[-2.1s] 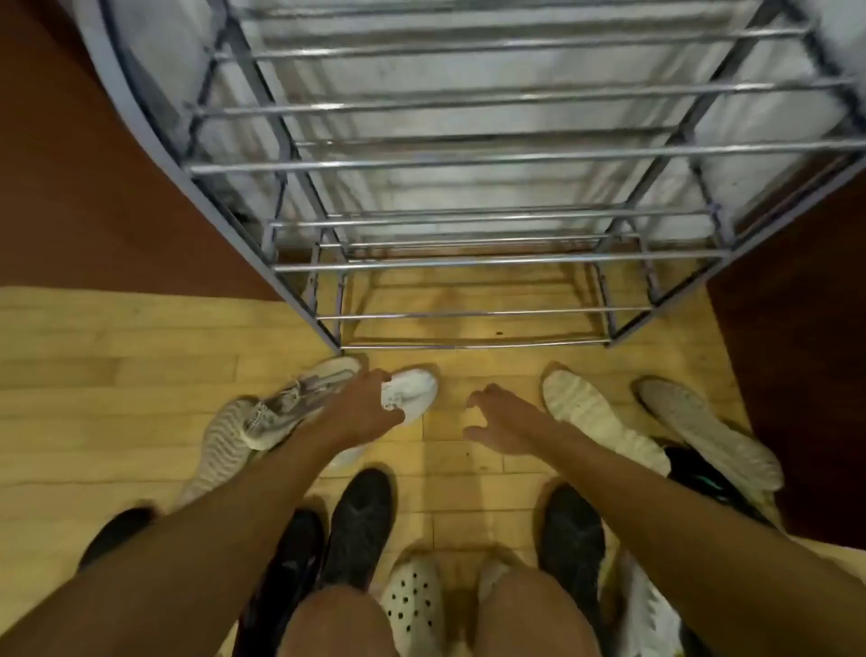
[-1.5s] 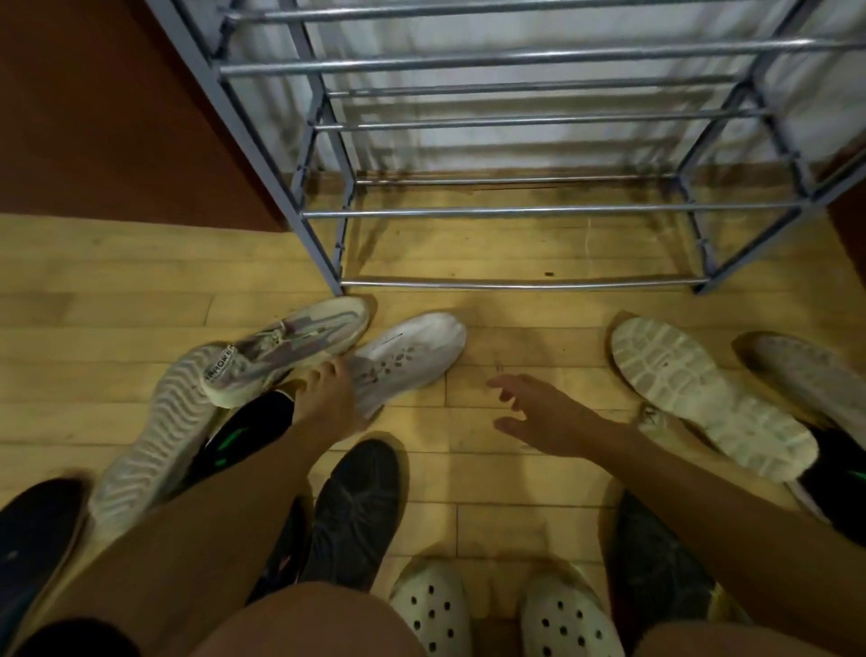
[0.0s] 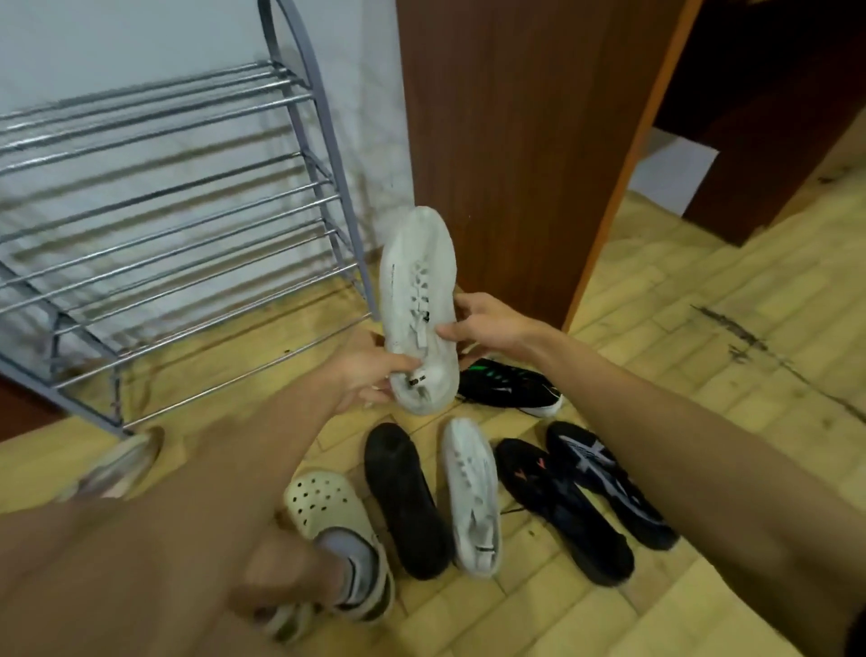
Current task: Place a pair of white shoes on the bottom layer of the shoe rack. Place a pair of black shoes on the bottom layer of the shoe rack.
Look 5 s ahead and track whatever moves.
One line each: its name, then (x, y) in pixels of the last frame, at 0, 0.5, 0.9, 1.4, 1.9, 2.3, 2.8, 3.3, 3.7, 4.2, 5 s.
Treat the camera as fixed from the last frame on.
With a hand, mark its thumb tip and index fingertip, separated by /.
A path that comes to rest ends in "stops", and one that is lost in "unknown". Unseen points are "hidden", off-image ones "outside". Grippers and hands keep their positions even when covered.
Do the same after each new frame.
white sneaker: (418, 309) (379, 432) (404, 433) (391, 419) (331, 361) (300, 312) stops
white sneaker: (471, 494) (471, 494) (475, 490) (448, 401) (380, 346) (346, 304) (342, 300) stops
black shoe with orange marks: (562, 508) (562, 508) (562, 508) (562, 508) (562, 508) (562, 508) (562, 508) (562, 508) (562, 508) (556, 512) (458, 413)
left hand: (424, 364)/(412, 351) (397, 482)/(388, 474) (416, 480)/(403, 471) (403, 463)/(390, 453) (334, 381)/(332, 376) (305, 326)/(298, 323) (302, 329)/(302, 328) (367, 373)/(354, 366) (451, 422)/(448, 413) (475, 470)/(473, 460) (461, 452)/(447, 444)
right hand: (436, 332)/(426, 310) (502, 470)/(514, 480) (473, 553)/(489, 545) (470, 460)/(478, 443) (393, 371)/(401, 364) (349, 322)/(359, 319) (356, 314)/(356, 311) (410, 368)/(416, 356) (500, 445)/(504, 433) (569, 538)/(584, 516) (477, 431)/(483, 409)

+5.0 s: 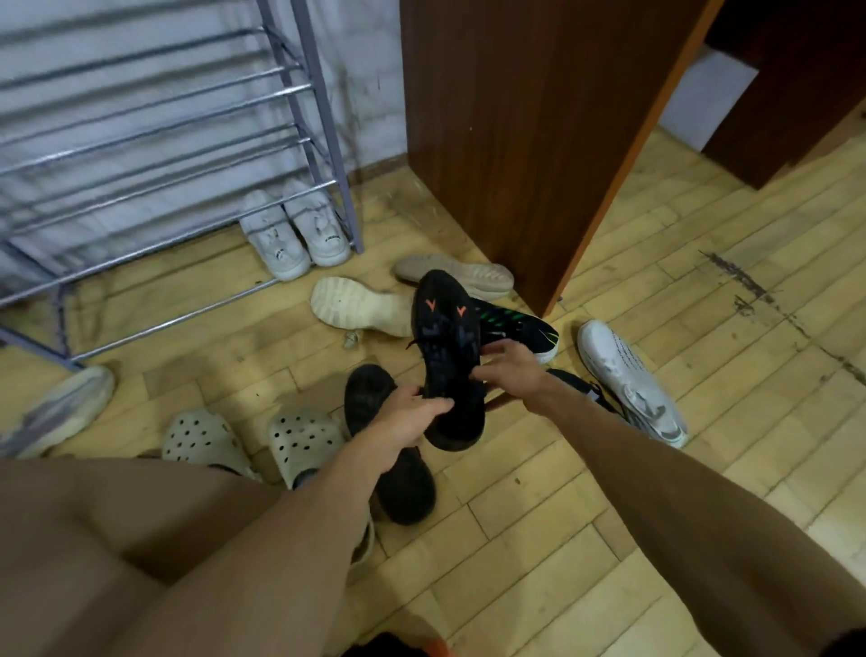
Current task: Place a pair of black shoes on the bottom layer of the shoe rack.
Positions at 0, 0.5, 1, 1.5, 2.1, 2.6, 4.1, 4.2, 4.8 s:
black shoe with orange marks: (448, 358) (269, 134) outside outside (23, 519) (82, 517) (166, 316) (166, 301) (169, 284)
black shoe with orange marks: hidden hidden outside outside outside outside (55, 344) (71, 326) (101, 298)
left hand: (452, 401)/(435, 391) (274, 223)/(262, 210) outside outside outside outside (70, 376)/(77, 377) (81, 361)/(87, 362) (97, 323)/(100, 328)
right hand: (470, 378)/(477, 355) (282, 174)/(282, 111) outside outside (23, 565)/(58, 530) (68, 562)/(99, 525) (163, 332)/(187, 324) (169, 317)/(188, 313) (180, 296)/(186, 297)

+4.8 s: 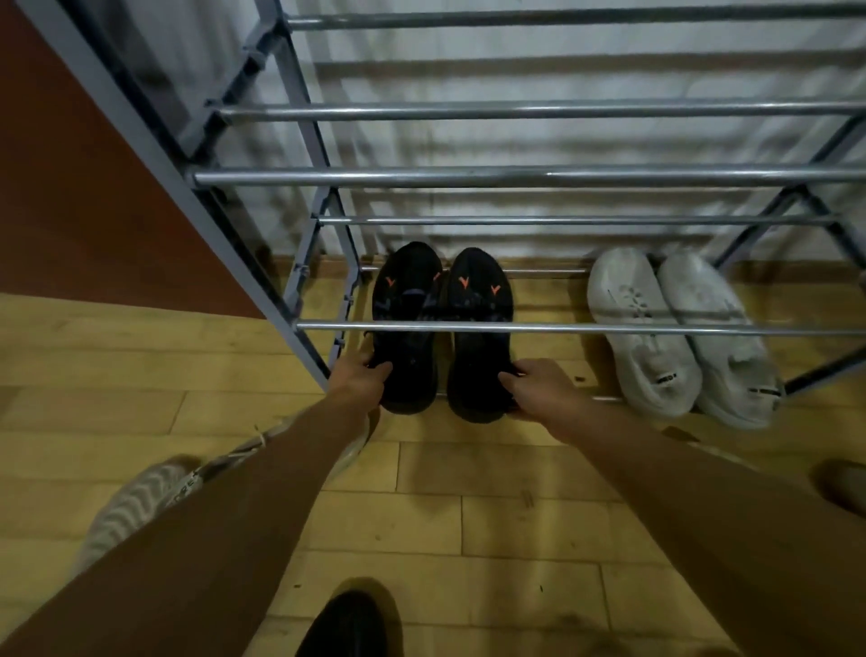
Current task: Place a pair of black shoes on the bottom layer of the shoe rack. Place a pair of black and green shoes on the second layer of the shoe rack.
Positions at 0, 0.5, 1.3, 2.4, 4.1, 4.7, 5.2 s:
black and green sneaker: (178, 650) (178, 650) (184, 652) outside outside outside outside
left hand: (390, 362)/(384, 361) (258, 494)/(264, 488) outside outside unknown
right hand: (500, 373)/(497, 368) (438, 459)/(453, 441) outside outside outside outside outside

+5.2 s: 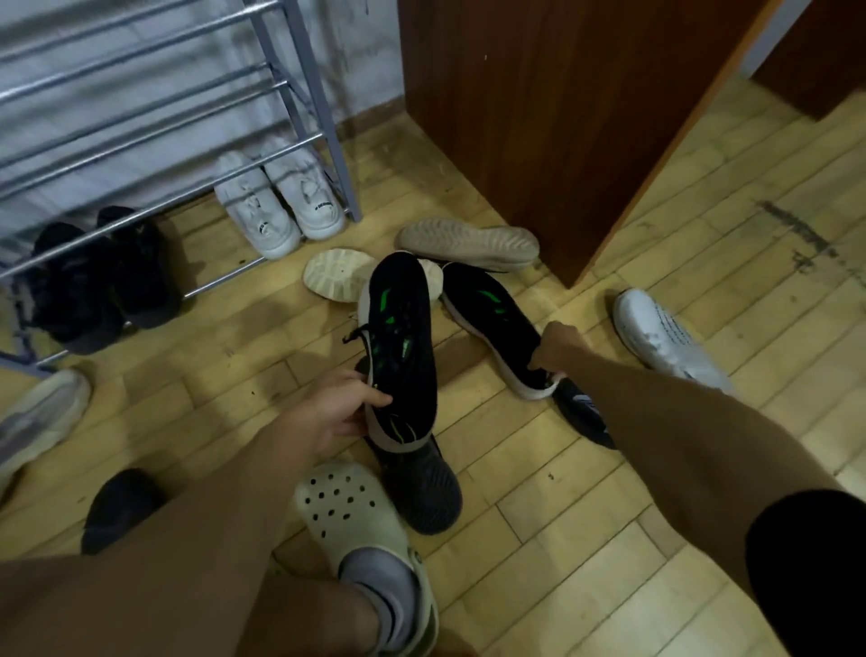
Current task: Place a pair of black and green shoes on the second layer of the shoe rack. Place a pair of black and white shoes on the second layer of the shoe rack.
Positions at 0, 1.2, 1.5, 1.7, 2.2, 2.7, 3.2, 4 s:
black and green sneaker: (399, 351) (388, 323) (318, 294) (260, 262) (193, 157) (194, 131) (183, 123) (183, 123)
black and green sneaker: (498, 329) (484, 338) (461, 304) (374, 252) (261, 131) (257, 109) (250, 96) (250, 96)
black and white patterned sneaker: (585, 413) (585, 413) (585, 413) (585, 413) (585, 413) (585, 413) (585, 413) (646, 432)
left hand: (391, 403)/(385, 384) (382, 375)/(375, 365) (301, 345)/(289, 339) (243, 315)/(241, 306) (182, 203)/(178, 194) (183, 151)/(176, 145) (296, 231)/(292, 230) (529, 466)/(520, 442)
right hand: (527, 364)/(541, 359) (508, 374)/(518, 369) (494, 342)/(502, 338) (415, 286)/(416, 281) (290, 148)/(294, 147) (281, 124)/(288, 122) (361, 236)/(382, 223) (595, 450)/(633, 393)

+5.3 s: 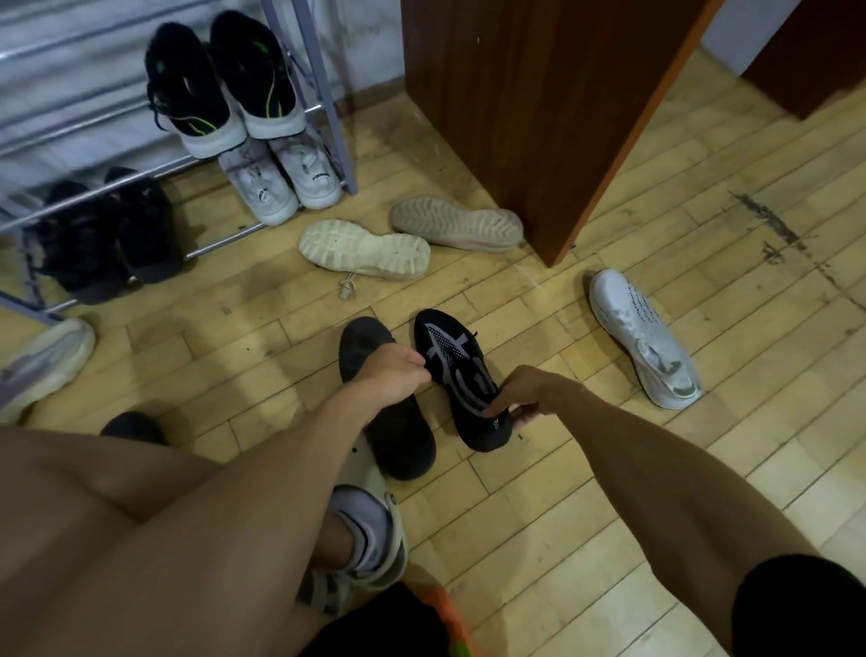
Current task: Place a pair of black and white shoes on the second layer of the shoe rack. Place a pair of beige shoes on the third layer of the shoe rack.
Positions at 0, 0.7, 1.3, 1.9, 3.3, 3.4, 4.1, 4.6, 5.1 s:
black and white patterned sneaker: (461, 378) outside outside outside outside outside (29, 160) (62, 143) (62, 141)
left hand: (428, 376)/(430, 365) outside/(24, 38) outside outside outside outside outside outside outside
right hand: (485, 420)/(494, 410) (64, 42)/(50, 17) outside outside outside outside (62, 184)/(69, 180) (76, 158)/(87, 160) (21, 214)/(45, 194)

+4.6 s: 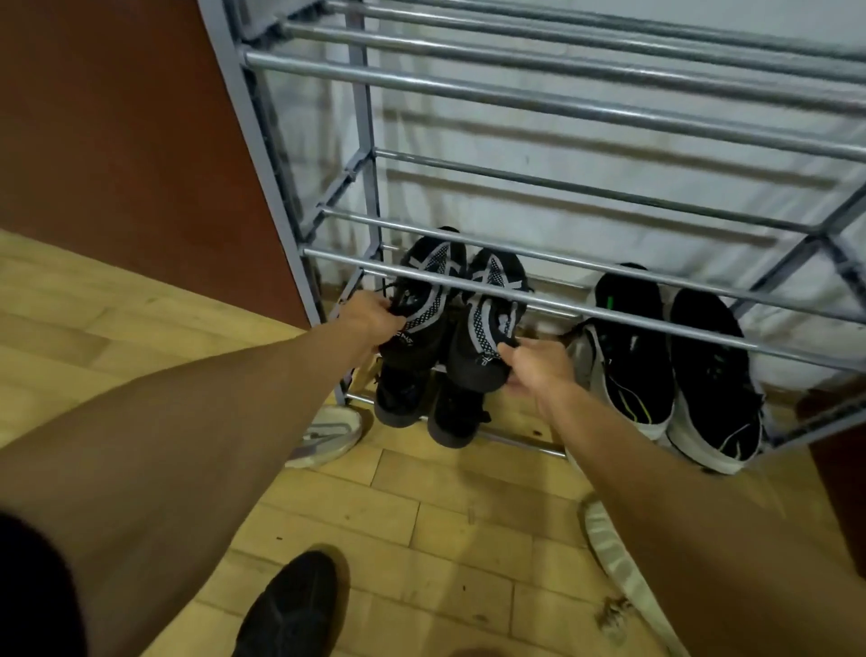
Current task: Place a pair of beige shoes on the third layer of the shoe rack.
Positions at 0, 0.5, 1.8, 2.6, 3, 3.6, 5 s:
beige sneaker with grey stripe: (322, 438) (322, 438) (296, 479) (265, 374) (496, 257) outside (584, 607)
beige sneaker with grey stripe: (622, 569) (622, 569) (622, 569) (622, 569) (622, 569) hidden (711, 651)
left hand: (408, 318)/(396, 306) (310, 392)/(315, 393) (257, 525)/(237, 518) (119, 606)/(152, 557) unknown
right hand: (495, 347)/(497, 345) (439, 405)/(461, 384) (322, 499)/(325, 501) (160, 613)/(240, 525) unknown

